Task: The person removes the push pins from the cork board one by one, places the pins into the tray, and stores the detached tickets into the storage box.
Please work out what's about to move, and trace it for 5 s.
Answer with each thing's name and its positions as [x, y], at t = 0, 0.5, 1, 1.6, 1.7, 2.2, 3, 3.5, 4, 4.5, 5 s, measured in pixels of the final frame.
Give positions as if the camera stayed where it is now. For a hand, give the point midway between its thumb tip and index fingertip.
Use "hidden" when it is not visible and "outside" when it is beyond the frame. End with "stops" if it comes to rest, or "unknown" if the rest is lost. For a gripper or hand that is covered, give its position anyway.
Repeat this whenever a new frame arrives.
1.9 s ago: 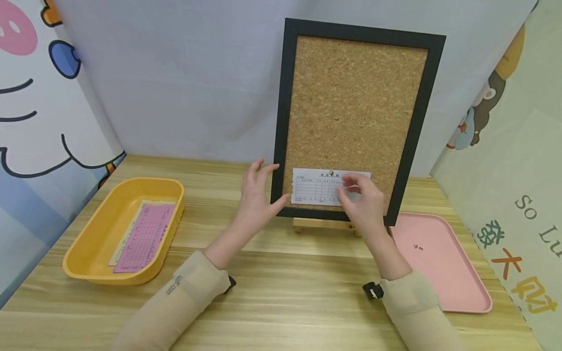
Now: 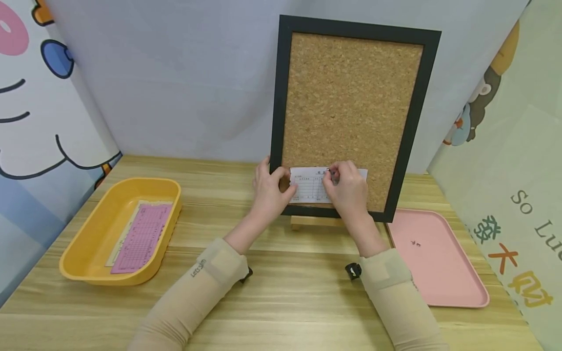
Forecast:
white paper ticket: [327, 185] [327, 186] [326, 186] [326, 186] [326, 186] [326, 186] [326, 185] [322, 181] [315, 178] [309, 178] [300, 176]
small metal push pin: [328, 171] [328, 170] [328, 170] [329, 171] [329, 170] [329, 170] [332, 175] [340, 174] [351, 170] [369, 170] [385, 173]
left hand: [289, 182] [288, 181] [288, 181] [288, 181] [288, 181] [287, 181] [287, 180] [283, 179] [276, 175] [269, 172] [263, 169]
right hand: [324, 172] [324, 172] [325, 172] [324, 172] [324, 173] [324, 172] [326, 176] [335, 176] [347, 172] [364, 171] [380, 173]

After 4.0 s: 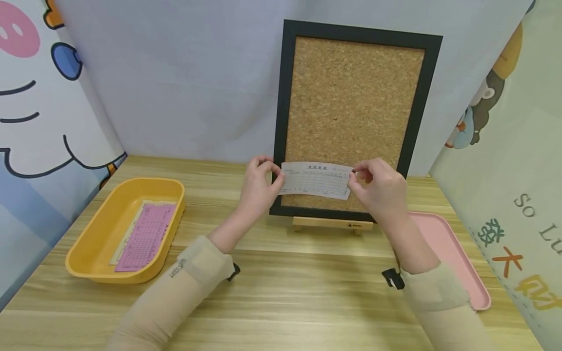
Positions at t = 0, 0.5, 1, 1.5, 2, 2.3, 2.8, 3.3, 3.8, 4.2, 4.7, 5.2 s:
white paper ticket: [317, 179] [311, 179] [303, 177] [293, 181] [267, 182] [248, 179] [217, 179] [192, 185] [168, 191] [150, 199] [140, 215] [142, 226]
small metal push pin: [353, 172] [371, 172] [387, 174] [402, 178] [416, 183] [424, 187] [432, 190] [436, 198] [438, 204] [436, 212] [430, 219] [422, 229]
left hand: [279, 176] [272, 173] [267, 170] [256, 164] [234, 157] [218, 150] [195, 145] [180, 147] [163, 152] [156, 159] [154, 175] [154, 190]
right hand: [349, 173] [366, 172] [382, 175] [395, 180] [408, 186] [415, 189] [423, 194] [426, 200] [427, 206] [424, 212] [419, 219] [411, 228]

